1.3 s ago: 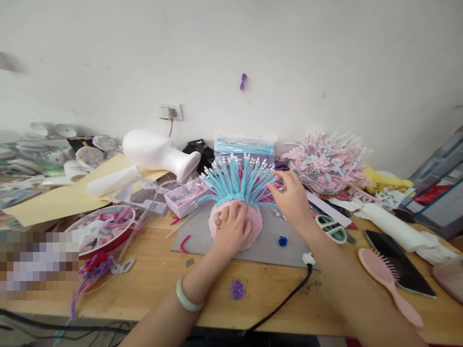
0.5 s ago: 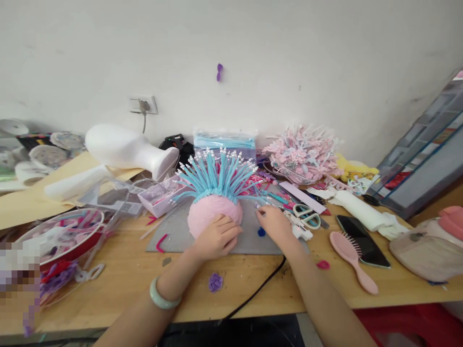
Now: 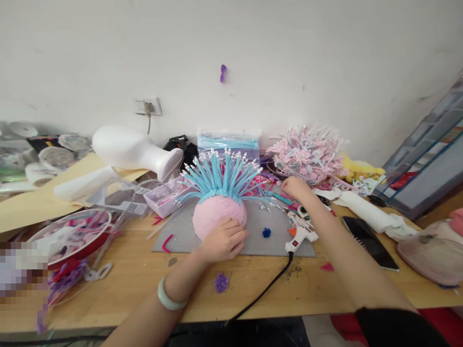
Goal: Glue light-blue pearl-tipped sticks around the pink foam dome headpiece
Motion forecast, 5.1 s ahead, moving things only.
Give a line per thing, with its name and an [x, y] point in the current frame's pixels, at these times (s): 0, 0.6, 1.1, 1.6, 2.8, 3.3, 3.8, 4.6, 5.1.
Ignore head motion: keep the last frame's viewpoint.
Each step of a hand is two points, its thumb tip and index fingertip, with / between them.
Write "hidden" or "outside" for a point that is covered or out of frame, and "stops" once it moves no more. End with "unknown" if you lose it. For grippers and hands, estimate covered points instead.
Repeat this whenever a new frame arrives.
bunch of light-blue pearl-tipped sticks: [279, 198] [273, 182] [254, 202] [254, 210] [257, 232] [255, 232] [257, 234] [256, 221] [254, 220]
left hand: [244, 238]/[248, 237] [245, 239]/[247, 240] [247, 228]/[247, 220] [251, 230]/[249, 230] [258, 257]/[246, 255] [255, 257]/[245, 258] [258, 257]/[248, 259] [251, 227]/[246, 239] [251, 228]/[247, 235]
right hand: [281, 191]/[280, 193] [276, 183]/[276, 187] [267, 212]/[260, 213] [264, 214]/[261, 216] [258, 214]/[258, 214] [260, 212]/[261, 215] [260, 210]/[262, 214] [254, 218]/[260, 217] [255, 213]/[255, 216]

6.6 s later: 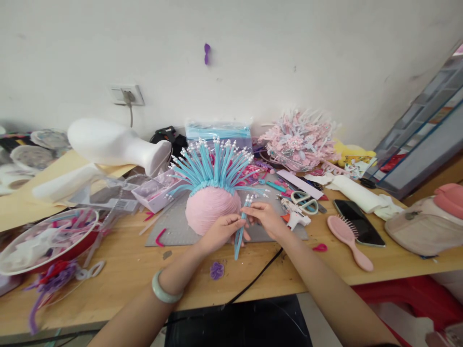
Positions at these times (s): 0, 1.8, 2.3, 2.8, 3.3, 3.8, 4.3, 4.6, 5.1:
bunch of light-blue pearl-tipped sticks: [241, 228] [248, 203] [244, 205] [243, 180] [265, 196] [268, 198] [267, 203] stops
left hand: [249, 221]/[246, 229] [227, 203]/[230, 207] [222, 198]/[221, 203] [214, 169]/[213, 169] [256, 209]/[255, 213] [258, 215]/[258, 216] [265, 219]/[269, 224] [265, 220]/[267, 223] [267, 222]/[266, 227]

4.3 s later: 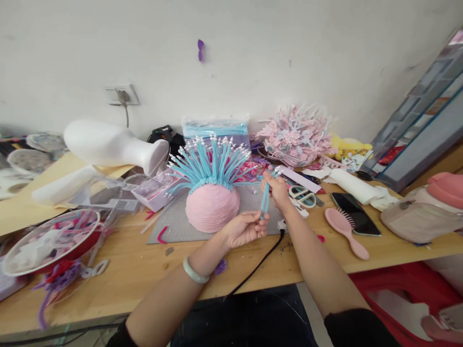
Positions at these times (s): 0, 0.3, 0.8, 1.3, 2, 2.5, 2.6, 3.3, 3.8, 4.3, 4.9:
bunch of light-blue pearl-tipped sticks: [265, 198] [266, 196] [267, 197] [265, 190] [256, 177] [255, 179] [253, 179] [245, 186] [247, 190] [247, 192] [249, 194]
left hand: [264, 213]/[267, 218] [264, 214]/[266, 217] [266, 216]/[265, 220] [264, 209]/[262, 217] [239, 195]/[241, 202] [251, 198]/[246, 202] [252, 200]/[247, 204] [250, 196]/[251, 205] [253, 200]/[252, 208] stops
right hand: [264, 172]/[269, 188] [264, 171]/[271, 188] [265, 172]/[272, 189] [263, 172]/[265, 185] [239, 188]/[241, 191] [245, 191]/[246, 191] [247, 186]/[247, 190] [248, 182]/[247, 186] [250, 181]/[252, 183] [248, 187]/[244, 187] [251, 182]/[250, 184]

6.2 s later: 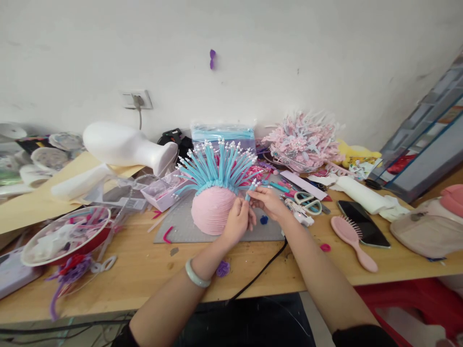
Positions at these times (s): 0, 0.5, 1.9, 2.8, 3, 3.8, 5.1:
bunch of light-blue pearl-tipped sticks: [247, 200] [250, 202] [256, 195] [265, 189] [265, 189] [264, 194] [248, 175]
left hand: [250, 198]/[248, 207] [254, 200]/[250, 208] [253, 204]/[253, 218] [247, 199]/[249, 207] [248, 199]/[249, 210] [249, 205]/[254, 214] [251, 209]/[254, 215]
right hand: [247, 193]/[250, 197] [248, 193]/[251, 197] [256, 184]/[257, 184] [250, 197]/[251, 198] [250, 197]/[251, 198] [250, 201]/[249, 203] [235, 185]/[236, 189]

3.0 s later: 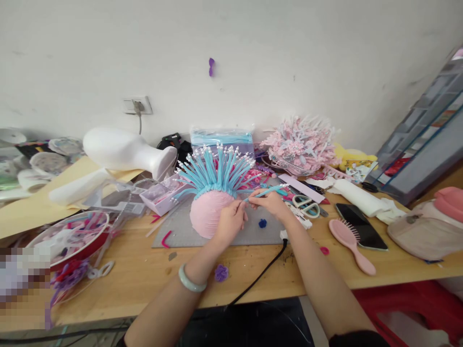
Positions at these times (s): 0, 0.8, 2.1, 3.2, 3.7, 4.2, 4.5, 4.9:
bunch of light-blue pearl-tipped sticks: [263, 193] [262, 198] [247, 178] [263, 211] [261, 213] [265, 202] [245, 181] [248, 182]
left hand: [246, 203]/[248, 213] [247, 209]/[252, 218] [250, 212]/[253, 219] [242, 204]/[244, 206] [239, 204]/[242, 207] [243, 197]/[244, 207] [247, 200]/[244, 207] [249, 203]/[245, 209]
right hand: [248, 201]/[250, 201] [249, 204]/[247, 206] [234, 189]/[235, 192] [246, 203]/[243, 204] [244, 205]/[243, 209] [245, 199]/[243, 198] [244, 199]/[247, 206] [244, 201]/[247, 205]

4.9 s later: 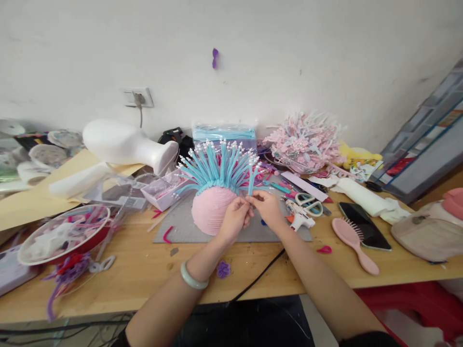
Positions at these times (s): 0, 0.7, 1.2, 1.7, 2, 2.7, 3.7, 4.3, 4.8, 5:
bunch of light-blue pearl-tipped sticks: [252, 179] [243, 180] [275, 195] [270, 194] [266, 183] [252, 177] [273, 217] [244, 222] stops
white hot glue gun: [300, 217] [300, 217] [300, 217] [300, 217] [300, 217] [300, 217] [298, 217] [302, 191] [273, 193] [265, 196]
left hand: [252, 200]/[248, 207] [251, 200]/[248, 205] [248, 202]/[248, 208] [246, 203]/[240, 204] [250, 208]/[242, 207] [252, 214]/[249, 218] [266, 211]/[265, 220] [263, 211]/[265, 222] [259, 210]/[262, 222] [260, 211]/[261, 222]
right hand: [247, 198]/[250, 202] [248, 199]/[248, 199] [253, 197]/[255, 199] [249, 196]/[251, 196] [247, 186]/[249, 190] [236, 183]/[235, 188] [287, 219]/[301, 235] [291, 196]/[291, 203] [267, 202]/[268, 212] [261, 206]/[262, 213]

